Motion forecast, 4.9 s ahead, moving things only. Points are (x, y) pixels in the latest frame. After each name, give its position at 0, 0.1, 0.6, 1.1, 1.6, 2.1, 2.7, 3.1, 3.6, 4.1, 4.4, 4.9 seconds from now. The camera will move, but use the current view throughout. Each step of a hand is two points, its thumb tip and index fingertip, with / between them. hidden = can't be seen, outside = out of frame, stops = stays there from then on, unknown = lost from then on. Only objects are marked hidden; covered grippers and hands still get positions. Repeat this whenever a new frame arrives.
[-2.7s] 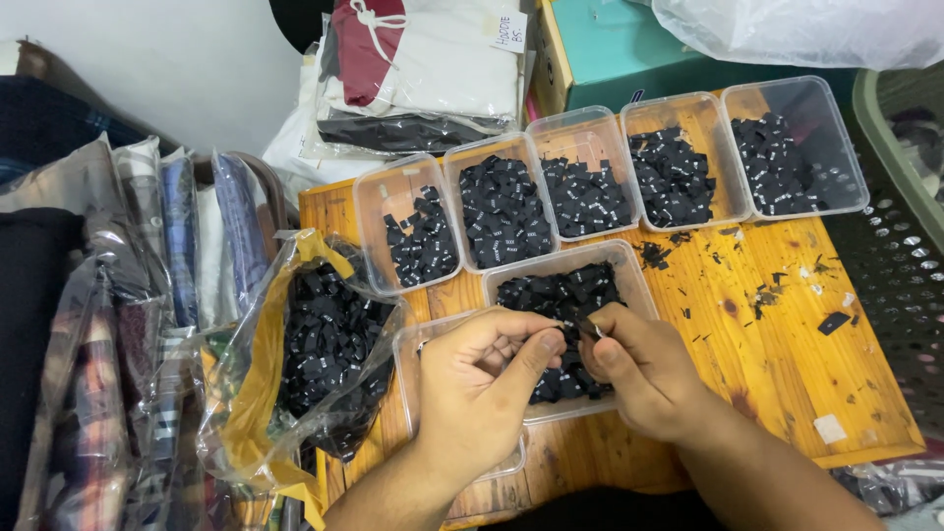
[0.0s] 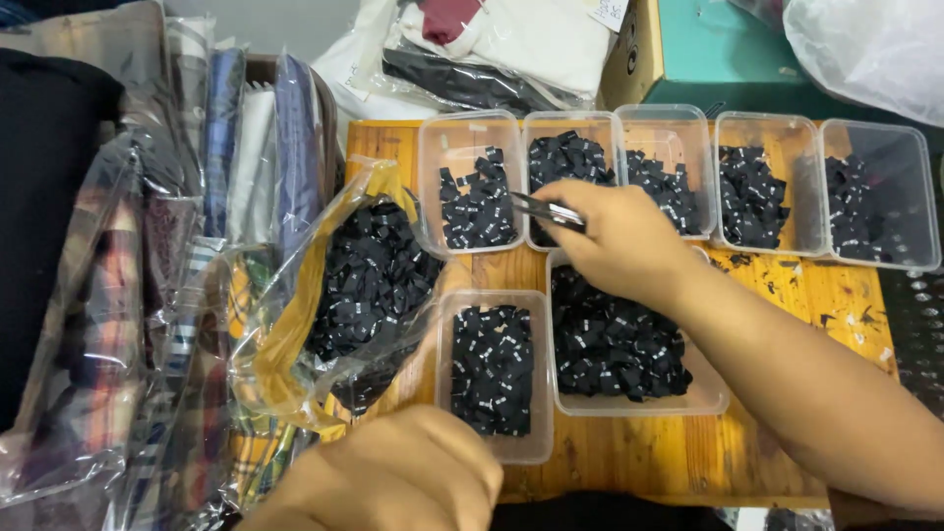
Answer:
black thread snips: (552, 212) (589, 229) (635, 292) (641, 294) (633, 323) (657, 310) (688, 294) (716, 295) (722, 321) (726, 332) (746, 345) (734, 348)
small black size label: hidden hidden hidden hidden hidden hidden (626, 278) (639, 288) (656, 311) (656, 323) (663, 335) (677, 334)
left hand: outside outside (569, 294)/(584, 287) (566, 279)/(575, 278) (552, 281)/(565, 278) (572, 261)/(577, 259) (607, 291)/(617, 273) (618, 297)/(627, 287) (652, 320)/(661, 307) (645, 317)/(647, 279) (680, 346)/(675, 298) (678, 349)/(667, 340)
right hand: (547, 223)/(532, 205) (568, 233)/(573, 224) (634, 306)/(620, 291) (631, 308)/(633, 296) (627, 335)/(611, 310) (610, 298)/(573, 281) (638, 294)/(635, 282) (655, 300)/(656, 288) (657, 314)/(654, 304) (662, 333)/(661, 319) (676, 340)/(674, 335) (726, 367)/(692, 329)

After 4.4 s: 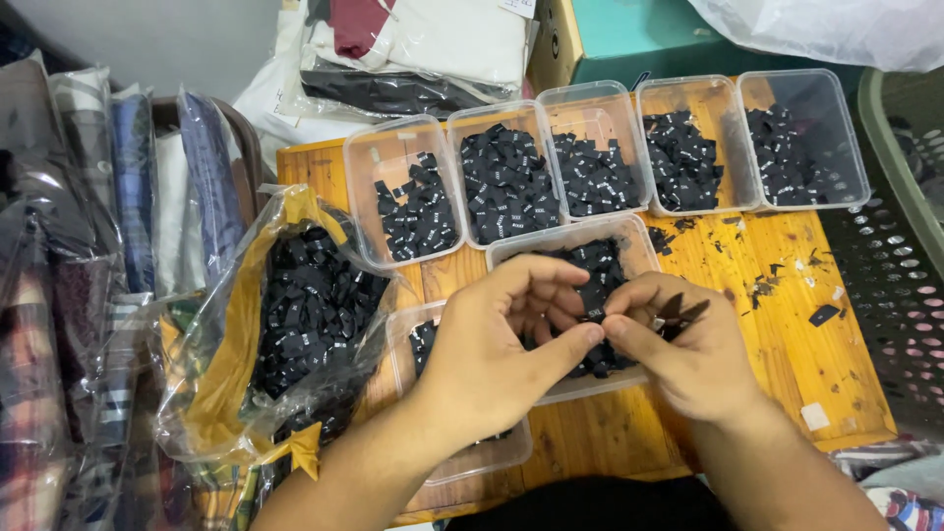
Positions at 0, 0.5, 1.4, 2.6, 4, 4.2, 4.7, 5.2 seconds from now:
black thread snips: (677, 316) (656, 322) (634, 364) (641, 377) (643, 379) (644, 379) (641, 367) (671, 370)
small black size label: (599, 319) (598, 318) (624, 356) (632, 369) (635, 373) (634, 372) (643, 365) (636, 347)
left hand: (599, 330)/(589, 282) (598, 334)/(586, 326) (613, 358)/(617, 367) (624, 369)/(625, 369) (624, 370)/(623, 379) (624, 372)/(623, 381) (631, 366)/(632, 366) (628, 358)/(628, 347)
right hand: (611, 321)/(609, 317) (648, 343)/(617, 309) (653, 393)/(635, 401) (645, 401)/(620, 380) (644, 401)/(627, 387) (645, 400)/(630, 389) (649, 386)/(628, 379) (620, 388)/(626, 368)

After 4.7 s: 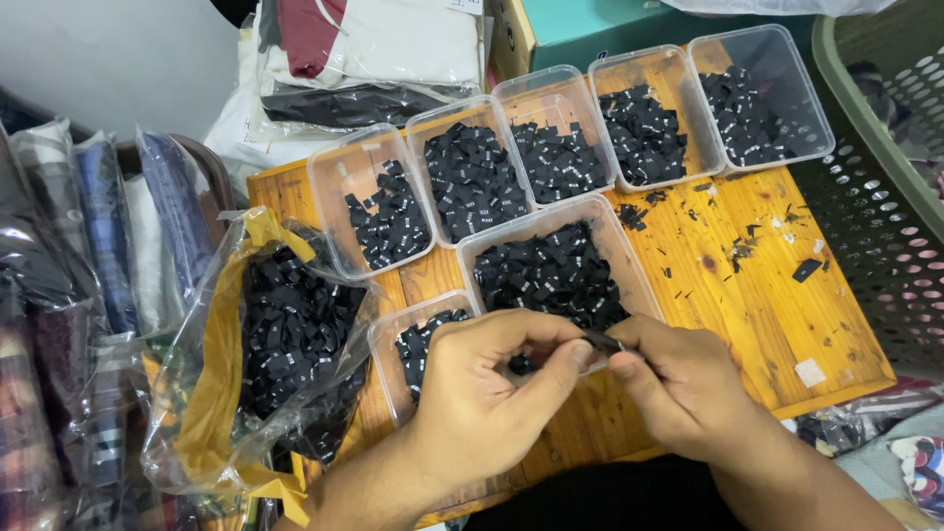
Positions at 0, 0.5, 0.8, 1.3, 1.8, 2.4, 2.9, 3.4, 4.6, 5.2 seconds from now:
black thread snips: (611, 345) (638, 345) (639, 340) (651, 329) (671, 325) (660, 329) (618, 341) (593, 339) (595, 338) (653, 327)
small black size label: (593, 342) (588, 325) (597, 330) (586, 341) (600, 345) (601, 345) (572, 323) (570, 325) (575, 329) (603, 344)
left hand: (581, 344)/(584, 345) (581, 338)/(581, 326) (594, 341)/(594, 338) (579, 338)/(581, 331) (589, 345)/(586, 341) (600, 356)/(605, 320) (563, 326)/(564, 324) (565, 335)/(568, 332) (569, 337)/(568, 330) (597, 348)/(603, 337)
right hand: (617, 363)/(602, 359) (590, 369)/(594, 348) (590, 353)/(590, 344) (612, 359)/(604, 335) (619, 342)/(619, 337) (608, 349)/(618, 350) (635, 350)/(608, 370) (606, 359)/(588, 361) (610, 361)/(589, 363) (612, 343)/(610, 334)

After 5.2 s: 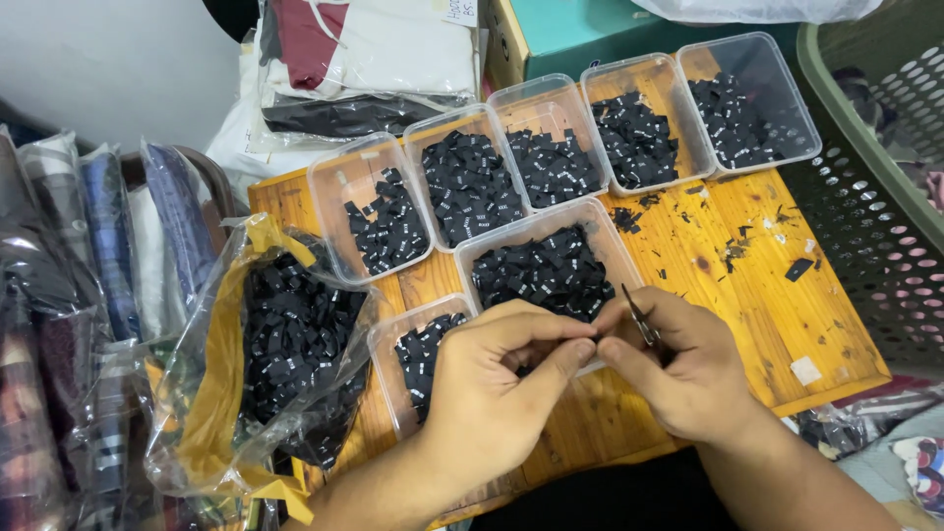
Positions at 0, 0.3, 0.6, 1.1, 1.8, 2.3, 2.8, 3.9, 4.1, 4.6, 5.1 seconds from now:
black thread snips: (645, 324) (667, 295) (688, 277) (715, 262) (655, 309) (664, 330) (658, 330) (653, 329) (649, 328) (641, 322) (634, 321)
small black size label: (596, 341) (603, 325) (626, 295) (647, 290) (587, 336) (598, 344) (593, 345) (591, 350) stops
left hand: (588, 344)/(594, 333) (592, 349)/(587, 327) (583, 339)/(581, 318) (591, 348)/(594, 345) (586, 345)/(579, 340) (589, 349)/(583, 344) (592, 355)/(585, 354) (586, 355)/(571, 325) (586, 354)/(574, 328) (579, 344)/(567, 315) (579, 341)/(567, 309)
right hand: (605, 341)/(603, 332) (626, 320)/(621, 319) (640, 299)/(639, 304) (675, 294)/(663, 286) (617, 336)/(603, 323) (611, 346)/(610, 331) (605, 346)/(595, 327) (601, 352)/(604, 346) (599, 350)/(608, 351) (606, 347)/(602, 345) (594, 343)/(606, 354)

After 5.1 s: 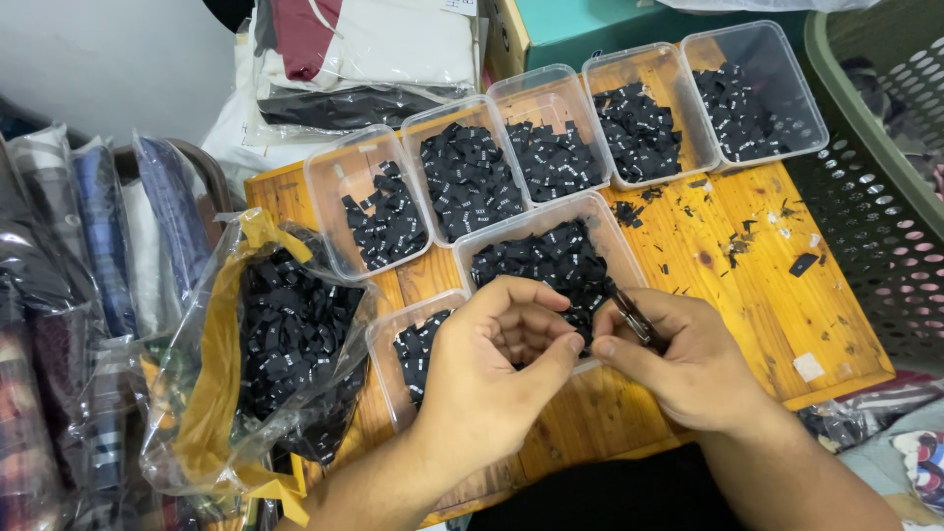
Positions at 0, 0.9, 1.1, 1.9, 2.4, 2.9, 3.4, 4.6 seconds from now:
black thread snips: (636, 319) (638, 318) (638, 318) (666, 350) (671, 338) (662, 327) (654, 320) (729, 167)
small black size label: (586, 350) (587, 341) (587, 337) (602, 341) (610, 356) (599, 346) (590, 342) hidden
left hand: (579, 339)/(567, 307) (582, 338)/(574, 312) (583, 340)/(573, 314) (582, 346)/(592, 351) (597, 356)/(604, 352) (590, 353)/(596, 346) (578, 344)/(582, 344) (538, 336)/(539, 323)
right hand: (595, 341)/(606, 352) (589, 352)/(598, 344) (589, 347)/(599, 345) (602, 349)/(603, 323) (611, 359)/(603, 345) (604, 349)/(612, 347) (595, 347)/(600, 338) (685, 169)/(689, 177)

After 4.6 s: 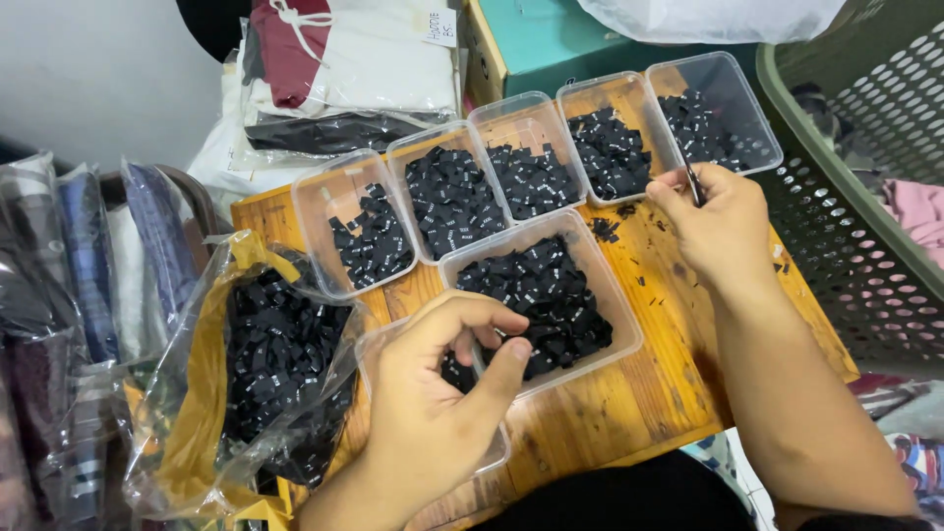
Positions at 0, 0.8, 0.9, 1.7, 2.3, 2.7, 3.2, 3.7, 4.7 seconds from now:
black thread snips: (693, 183) (665, 181) (659, 189) (537, 337) (536, 338) (546, 334) (589, 349) (617, 289) (571, 303)
small black size label: hidden hidden hidden hidden hidden hidden (530, 310) (550, 312) (534, 294)
left hand: (521, 340)/(522, 328) (501, 320)/(502, 310) (491, 314)/(488, 294) (449, 319)/(444, 310) (463, 307)/(460, 299) (473, 311)/(477, 302) (529, 328)/(531, 290) (539, 331)/(538, 289) (525, 303)/(525, 297)
right hand: (654, 185)/(659, 193) (646, 181)/(643, 160) (639, 189)/(627, 174) (542, 354)/(530, 336) (541, 352)/(542, 336) (557, 333)/(529, 319) (551, 318)/(537, 304) (567, 310)/(556, 305) (591, 313)/(555, 318)

